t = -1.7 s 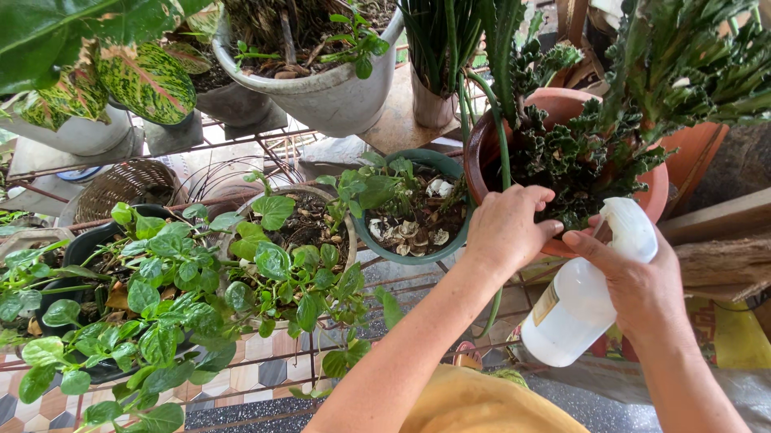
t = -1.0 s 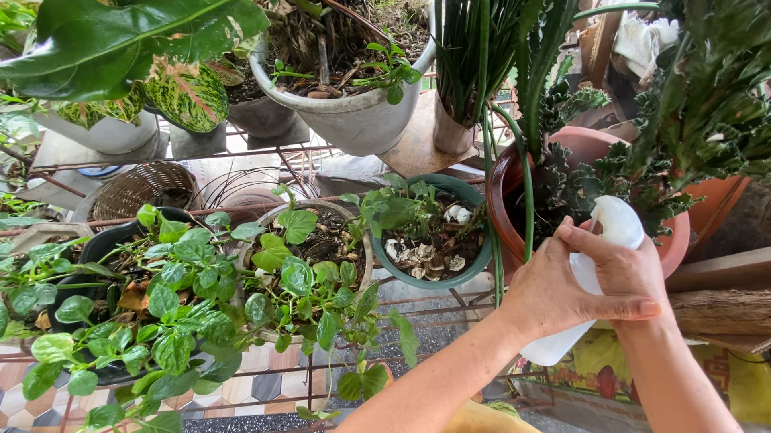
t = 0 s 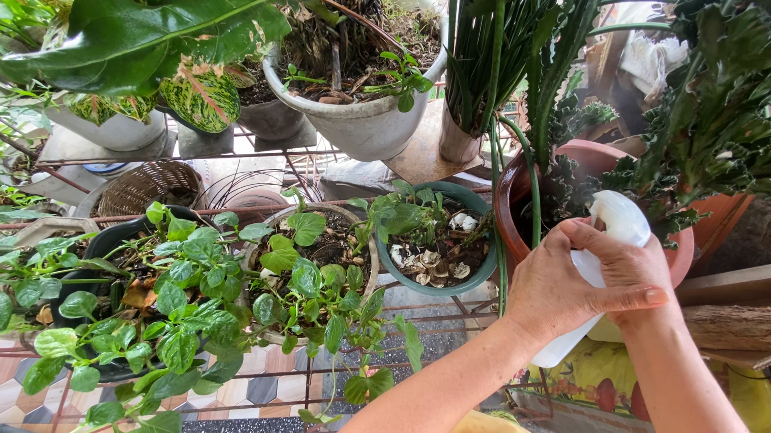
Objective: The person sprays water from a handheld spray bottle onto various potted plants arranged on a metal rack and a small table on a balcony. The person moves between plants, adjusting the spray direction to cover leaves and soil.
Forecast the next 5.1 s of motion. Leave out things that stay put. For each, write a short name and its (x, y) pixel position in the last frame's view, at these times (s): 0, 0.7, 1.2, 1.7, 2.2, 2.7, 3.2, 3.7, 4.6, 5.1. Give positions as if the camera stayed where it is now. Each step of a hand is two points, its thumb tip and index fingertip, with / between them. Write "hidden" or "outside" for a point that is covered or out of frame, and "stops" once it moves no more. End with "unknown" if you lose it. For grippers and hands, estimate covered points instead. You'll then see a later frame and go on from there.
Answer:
white plastic spray bottle: (585, 280) (468, 351) (450, 340) (447, 328) (428, 307) (439, 306) (454, 269) (514, 315) (571, 337) (581, 359)
left hand: (666, 308)/(582, 228) (490, 349)/(446, 282) (467, 298)/(446, 280) (473, 281)/(461, 274) (480, 287)/(442, 270) (492, 292)/(447, 257) (500, 237)/(450, 218) (588, 295)/(536, 274) (652, 307)/(586, 292) (659, 339)/(626, 328)
right hand: (576, 224)/(583, 216) (454, 325)/(453, 292) (441, 300)/(440, 289) (448, 306)/(462, 265) (487, 304)/(478, 243) (479, 306)/(488, 246) (489, 314)/(508, 250) (540, 308)/(564, 245) (596, 316)/(616, 268) (590, 349)/(580, 278)

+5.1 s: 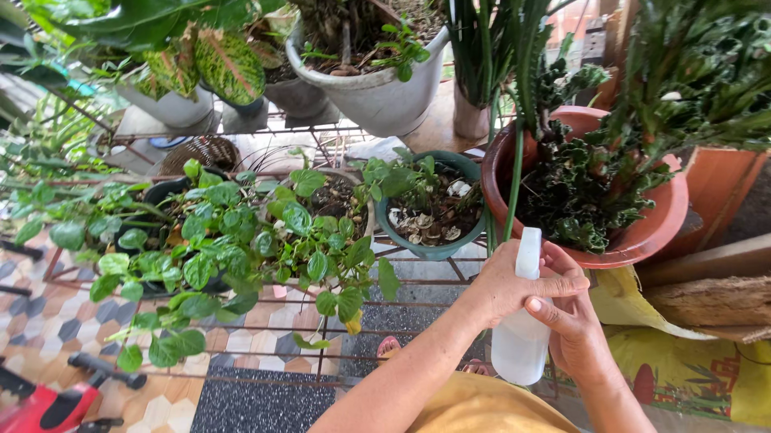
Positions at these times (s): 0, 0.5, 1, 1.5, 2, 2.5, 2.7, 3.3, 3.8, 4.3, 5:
white plastic spray bottle: (523, 310) (483, 318) (442, 325) (432, 332) (432, 337) (431, 341) (424, 334) (355, 250) (286, 185) (257, 161) (232, 134)
left hand: (582, 287)/(567, 287) (541, 321)/(493, 260) (467, 341)/(440, 257) (454, 344)/(432, 276) (458, 337)/(434, 287) (457, 339)/(436, 294) (449, 336)/(427, 275) (376, 224)/(372, 196) (301, 143)/(292, 103) (252, 118)/(258, 77) (201, 87)/(229, 58)
right hand: (531, 301)/(545, 247) (478, 309)/(491, 270) (436, 300)/(453, 270) (430, 305)/(440, 290) (432, 307)/(441, 292) (430, 314)/(437, 295) (424, 308)/(432, 286) (361, 220)/(363, 200) (283, 149)/(290, 124) (267, 130)/(272, 94) (230, 98)/(245, 63)

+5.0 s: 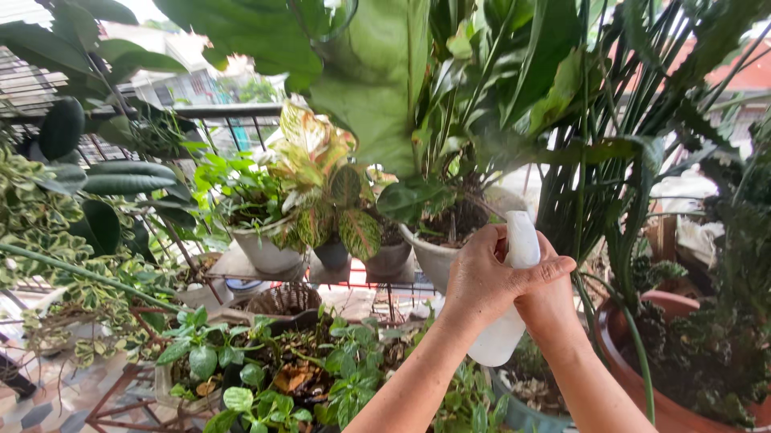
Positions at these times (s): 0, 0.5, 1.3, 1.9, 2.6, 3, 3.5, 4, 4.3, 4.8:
white plastic spray bottle: (506, 292) (526, 253) (420, 247) (312, 293) (211, 265) (188, 229) (290, 259) (311, 229) (299, 227) (291, 235)
left hand: (565, 271)/(517, 238) (614, 220)/(540, 190) (504, 216)/(464, 188) (343, 280)/(337, 210) (228, 180)/(231, 162) (207, 123)/(228, 123) (314, 200)/(330, 191) (315, 174)/(331, 174) (312, 169)/(336, 170) (309, 185)/(319, 174)
right hand: (492, 262)/(504, 238) (510, 213)/(517, 186) (411, 200)/(416, 171) (314, 238)/(328, 204) (180, 205)/(176, 178) (141, 158)/(141, 137) (285, 193)/(289, 184) (324, 176)/(325, 171) (299, 165)/(304, 162) (293, 180)/(298, 177)

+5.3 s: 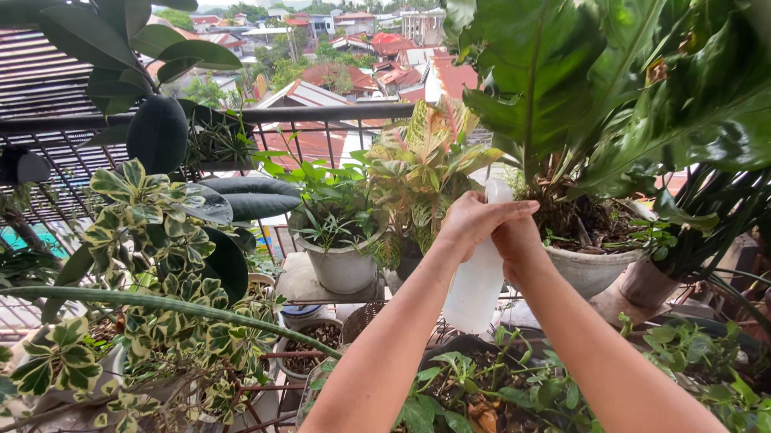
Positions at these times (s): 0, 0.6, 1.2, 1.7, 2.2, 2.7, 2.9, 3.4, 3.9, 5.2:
white plastic spray bottle: (481, 260) (469, 260) (470, 238) (449, 218) (432, 239) (417, 270) (409, 279) (375, 301) (348, 312) (362, 274)
left hand: (530, 207)/(495, 210) (510, 213)/(478, 210) (512, 192)/(481, 191) (488, 169)/(457, 170) (465, 190)/(433, 191) (448, 218)/(413, 219) (435, 224)/(401, 228) (390, 243)/(368, 246) (357, 251)/(335, 255) (382, 224)/(374, 230)
right hand: (483, 207)/(478, 207) (470, 219)/(467, 218) (470, 204)/(468, 200) (445, 186)/(441, 180) (424, 202)/(418, 201) (407, 230)/(401, 228) (396, 239)/(391, 239) (352, 259)/(348, 262) (323, 272)/(318, 271) (352, 233)/(350, 239)

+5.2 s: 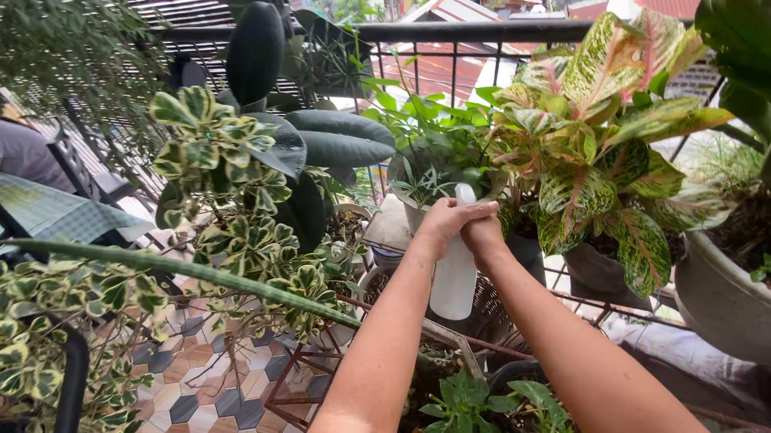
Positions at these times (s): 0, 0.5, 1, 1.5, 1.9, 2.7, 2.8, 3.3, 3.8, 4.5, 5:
white plastic spray bottle: (455, 255) (436, 256) (441, 260) (471, 250) (503, 245) outside outside outside outside outside outside
left hand: (491, 206)/(481, 210) (457, 202)/(445, 210) (460, 205)/(451, 213) (511, 200)/(491, 190) (569, 202)/(529, 176) outside outside outside outside outside outside
right hand: (455, 208)/(452, 213) (426, 209)/(420, 212) (429, 212)/(427, 217) (469, 198)/(463, 201) (489, 198)/(483, 191) outside outside outside outside outside outside

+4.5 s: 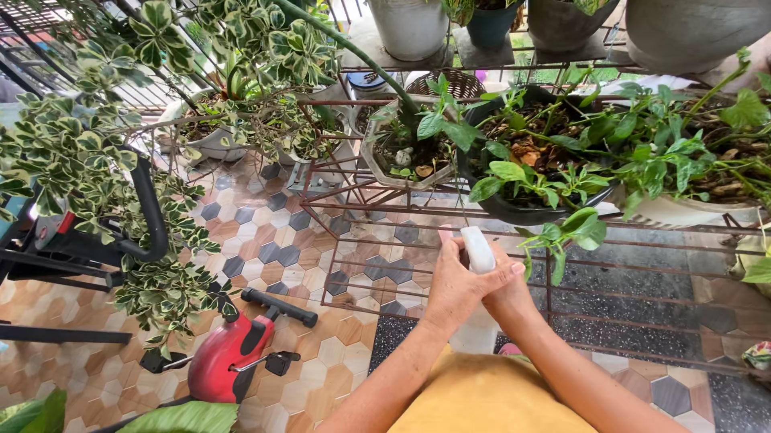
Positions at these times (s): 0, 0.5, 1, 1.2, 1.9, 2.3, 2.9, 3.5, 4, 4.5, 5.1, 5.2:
white plastic spray bottle: (477, 296) (432, 291) (428, 285) (426, 284) (457, 287) (481, 292) (546, 307) (622, 305) (685, 305) (690, 313) (698, 293) (700, 287)
left hand: (517, 269)/(475, 242) (452, 246)/(424, 236) (448, 241)/(419, 230) (451, 244)/(424, 229) (491, 256)/(463, 235) (524, 274)/(495, 242) (610, 302)/(565, 260) (712, 322)/(643, 249) outside/(727, 259) outside/(730, 265) outside/(752, 249) outside/(754, 249)
right hand: (465, 270)/(461, 250) (415, 253)/(418, 250) (412, 249)/(412, 243) (412, 252)/(413, 245) (449, 255)/(449, 244) (480, 268)/(484, 251) (542, 288)/(552, 265) (621, 286)/(628, 267) (690, 285)/(696, 269) (685, 290)/(691, 276) (692, 280)/(717, 263) (692, 275)/(722, 261)

